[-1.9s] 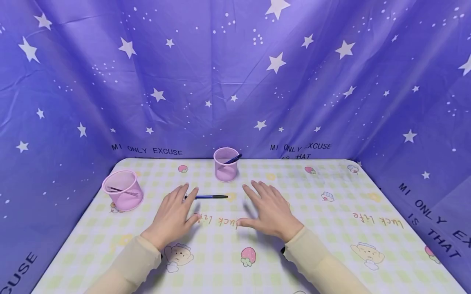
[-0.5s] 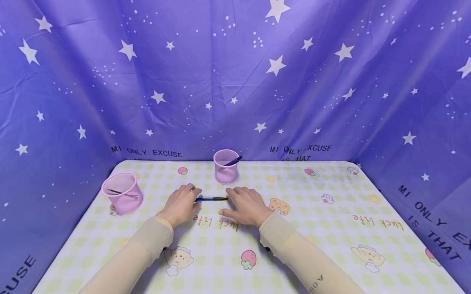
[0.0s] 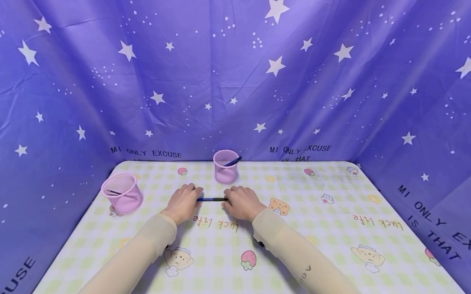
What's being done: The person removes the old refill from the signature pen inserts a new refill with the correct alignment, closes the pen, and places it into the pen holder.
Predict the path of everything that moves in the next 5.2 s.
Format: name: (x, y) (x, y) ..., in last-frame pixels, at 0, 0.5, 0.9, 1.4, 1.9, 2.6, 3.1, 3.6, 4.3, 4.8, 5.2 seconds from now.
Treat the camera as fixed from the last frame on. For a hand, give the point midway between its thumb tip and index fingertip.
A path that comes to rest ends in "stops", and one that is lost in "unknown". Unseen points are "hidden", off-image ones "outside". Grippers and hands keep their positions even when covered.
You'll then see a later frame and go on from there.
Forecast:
blue pen barrel: (203, 199) (204, 199) (205, 200) (205, 201) (208, 202) (212, 204) (215, 203) (218, 203) (219, 204) stops
black pen grip with refill: (219, 199) (219, 199) (219, 200) (219, 200) (222, 201) (227, 203) (230, 202) (232, 203) (234, 204) stops
left hand: (206, 200) (206, 202) (205, 203) (205, 203) (207, 203) (213, 206) (218, 205) (222, 204) (223, 205) stops
right hand: (229, 201) (228, 201) (228, 202) (229, 202) (229, 203) (234, 204) (238, 203) (239, 204) stops

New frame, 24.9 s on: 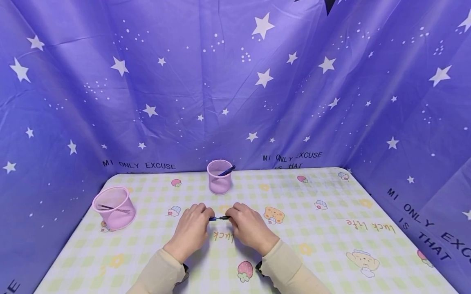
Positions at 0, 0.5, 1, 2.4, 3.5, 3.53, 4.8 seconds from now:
blue pen barrel: (212, 219) (211, 218) (209, 218) (201, 215) (196, 214) stops
left hand: (215, 221) (214, 221) (213, 222) (204, 219) (198, 216) stops

